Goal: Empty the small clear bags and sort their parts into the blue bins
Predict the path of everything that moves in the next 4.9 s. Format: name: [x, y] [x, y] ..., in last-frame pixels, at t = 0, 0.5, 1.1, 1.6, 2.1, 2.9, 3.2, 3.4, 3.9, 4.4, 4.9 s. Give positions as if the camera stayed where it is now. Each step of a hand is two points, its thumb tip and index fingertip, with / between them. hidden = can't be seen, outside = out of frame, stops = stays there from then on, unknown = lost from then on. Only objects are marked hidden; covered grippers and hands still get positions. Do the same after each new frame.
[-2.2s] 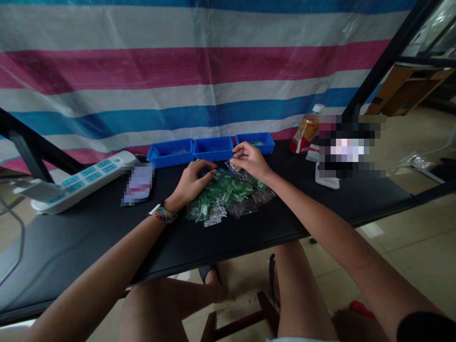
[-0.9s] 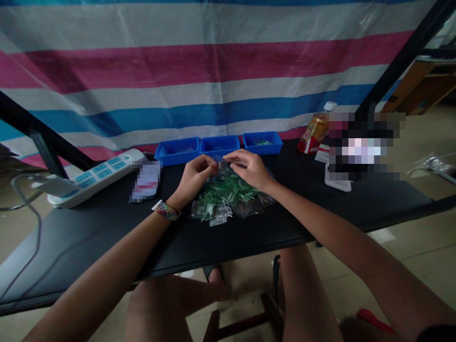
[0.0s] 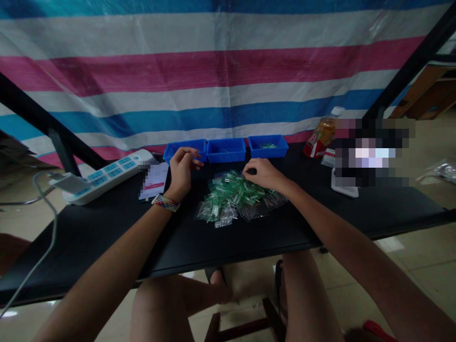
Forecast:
small clear bag: hidden [234, 169] [229, 168] [232, 176] [217, 156] hidden hidden hidden hidden hidden hidden
small clear bag: hidden hidden hidden hidden hidden [239, 166] [230, 167] [229, 167] [226, 168] [216, 152] hidden
left hand: [196, 151]/[194, 153] [237, 176]/[232, 175] [232, 168]/[224, 183] [233, 171]/[231, 168] [213, 158]/[209, 156] [214, 158]/[219, 163] [231, 171]/[228, 174] [231, 172]/[226, 175] [226, 163]/[228, 171] [213, 159]/[208, 154] [186, 149]/[187, 149]
right hand: [245, 175]/[244, 178] [235, 162]/[237, 163] [232, 174]/[235, 168] [234, 171]/[234, 173] [242, 164]/[238, 161] [240, 163]/[239, 163] [233, 168]/[236, 165] [233, 168]/[234, 168] [234, 167]/[226, 166] [246, 162]/[237, 146] [232, 182]/[224, 183]

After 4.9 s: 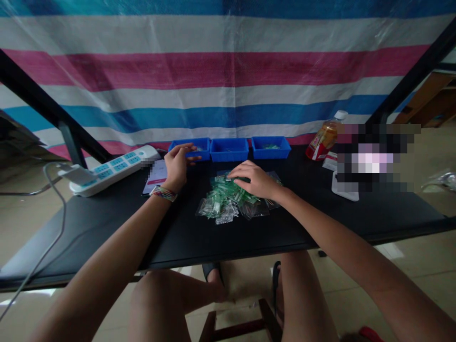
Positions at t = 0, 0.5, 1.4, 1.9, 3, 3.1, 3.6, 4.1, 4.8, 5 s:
left hand: [190, 147]/[191, 146] [199, 153]/[199, 152] [201, 156]/[203, 155] [202, 155]/[204, 155] [226, 165]/[227, 172] [230, 169]/[229, 179] [231, 170]/[226, 174] stops
right hand: [234, 181]/[227, 182] [238, 181]/[226, 181] [243, 181]/[235, 179] [246, 165]/[236, 169] [241, 160]/[245, 159] [237, 164]/[242, 163] stops

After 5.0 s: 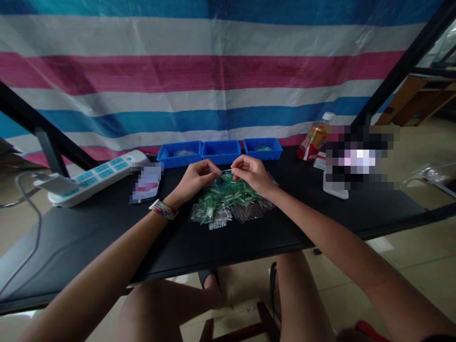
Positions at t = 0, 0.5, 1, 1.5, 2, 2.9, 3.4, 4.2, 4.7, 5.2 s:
left hand: [225, 174]/[218, 176] [214, 171]/[214, 169] [217, 172]/[217, 172] [218, 173]/[217, 174] [220, 167]/[218, 177] [218, 168]/[217, 176] [221, 173]/[217, 175] [218, 179]/[220, 172] [221, 165]/[222, 164] [218, 162]/[218, 184]
right hand: [229, 170]/[234, 168] [241, 159]/[236, 147] [248, 177]/[246, 179] [246, 170]/[242, 167] [226, 171]/[231, 170] [228, 172]/[234, 169] [229, 171]/[234, 168] [239, 163]/[235, 163] [225, 174]/[226, 165] [226, 171]/[226, 172]

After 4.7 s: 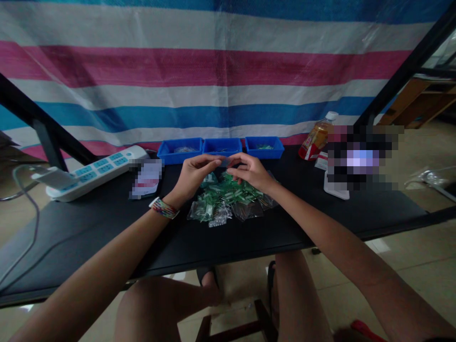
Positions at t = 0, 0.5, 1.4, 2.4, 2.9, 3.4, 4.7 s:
small clear bag of green parts: hidden hidden hidden hidden [209, 178] [216, 167] [220, 159]
left hand: [222, 163]/[223, 162] [220, 159]/[219, 182] [228, 171]/[216, 185] [214, 175]/[215, 169] [213, 169]/[208, 161] [217, 159]/[206, 157] [219, 162]/[217, 167]
right hand: [226, 172]/[227, 162] [227, 169]/[227, 169] [229, 173]/[233, 168] [232, 154]/[230, 155] [234, 168]/[229, 170] [215, 173]/[220, 159] [230, 161]/[224, 155]

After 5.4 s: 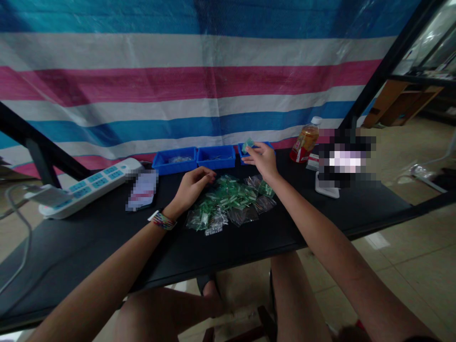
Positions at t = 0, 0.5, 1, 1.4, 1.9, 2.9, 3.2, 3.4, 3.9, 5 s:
small clear bag of green parts: hidden [226, 179] [223, 169] [217, 171] [214, 172] [219, 164] [251, 140] hidden hidden hidden
left hand: [215, 174]/[215, 177] [218, 185]/[224, 181] [219, 180]/[219, 173] [215, 172]/[210, 173] [201, 161]/[204, 183] [212, 171]/[210, 168] [212, 174]/[212, 172] [211, 175]/[212, 174] [218, 186]/[223, 180] [214, 171]/[212, 185]
right hand: [245, 146]/[249, 145] [227, 179]/[229, 175] [225, 175]/[223, 159] [218, 175]/[218, 161] [221, 170]/[216, 170] [223, 163]/[227, 159] [255, 141]/[256, 139] [268, 148]/[263, 149] [248, 179]/[249, 179] [221, 175]/[225, 172]

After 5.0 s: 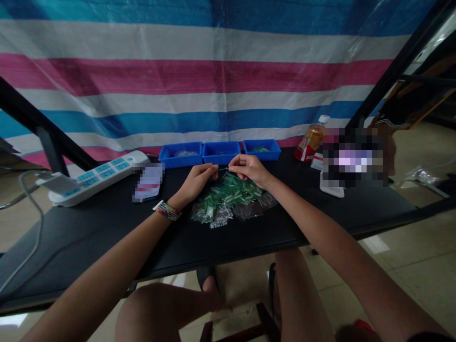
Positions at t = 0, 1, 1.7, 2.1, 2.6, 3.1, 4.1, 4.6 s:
thin pale stick part: [223, 169] [225, 167] [225, 168] [227, 164] [230, 150] hidden hidden hidden
right hand: [227, 169]/[231, 167] [229, 169]/[233, 166] [230, 169]/[234, 166] [233, 164]/[236, 163] [235, 159]/[233, 154] [245, 165]/[244, 168] [252, 180]/[248, 180] [230, 168]/[230, 160]

